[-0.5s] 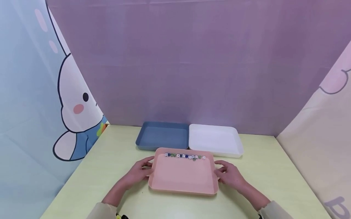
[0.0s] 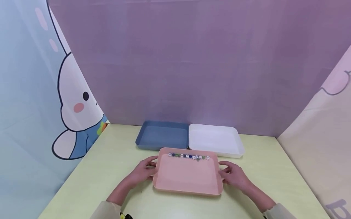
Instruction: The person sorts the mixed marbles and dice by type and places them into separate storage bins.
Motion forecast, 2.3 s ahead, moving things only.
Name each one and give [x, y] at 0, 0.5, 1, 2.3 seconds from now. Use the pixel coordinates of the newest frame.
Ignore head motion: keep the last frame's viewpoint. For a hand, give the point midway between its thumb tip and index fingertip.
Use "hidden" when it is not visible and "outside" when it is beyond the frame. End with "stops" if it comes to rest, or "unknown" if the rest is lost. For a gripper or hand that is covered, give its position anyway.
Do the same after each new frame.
right hand: [217, 168] [217, 168] [215, 161] [168, 153]

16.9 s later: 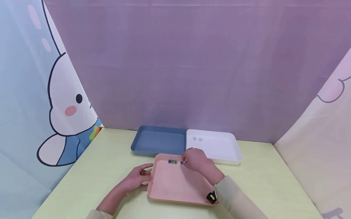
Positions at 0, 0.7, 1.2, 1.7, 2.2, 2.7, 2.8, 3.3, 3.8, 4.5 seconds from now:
white die: hidden hidden hidden [183, 165] [183, 159] [188, 153] [190, 152] [197, 146] [200, 145] [204, 141]

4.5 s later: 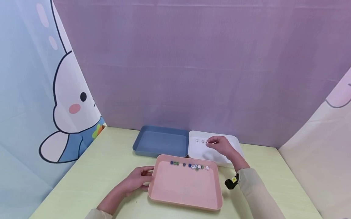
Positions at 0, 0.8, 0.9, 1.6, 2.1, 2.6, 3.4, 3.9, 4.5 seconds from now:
right hand: [206, 144] [209, 140] [209, 140] [208, 139] [209, 139] [206, 140] [194, 148] [188, 158] [187, 165]

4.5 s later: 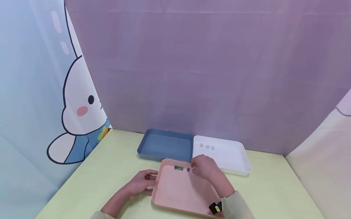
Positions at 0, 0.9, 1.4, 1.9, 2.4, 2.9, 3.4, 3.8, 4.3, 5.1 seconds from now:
white die: hidden hidden [196, 174] [191, 173] [189, 169] [190, 164] [193, 158] [197, 154] [203, 149] [209, 147]
right hand: [192, 169] [198, 173] [197, 174] [191, 172] [189, 169] [189, 166] [192, 160] [197, 155] [202, 150] [209, 148]

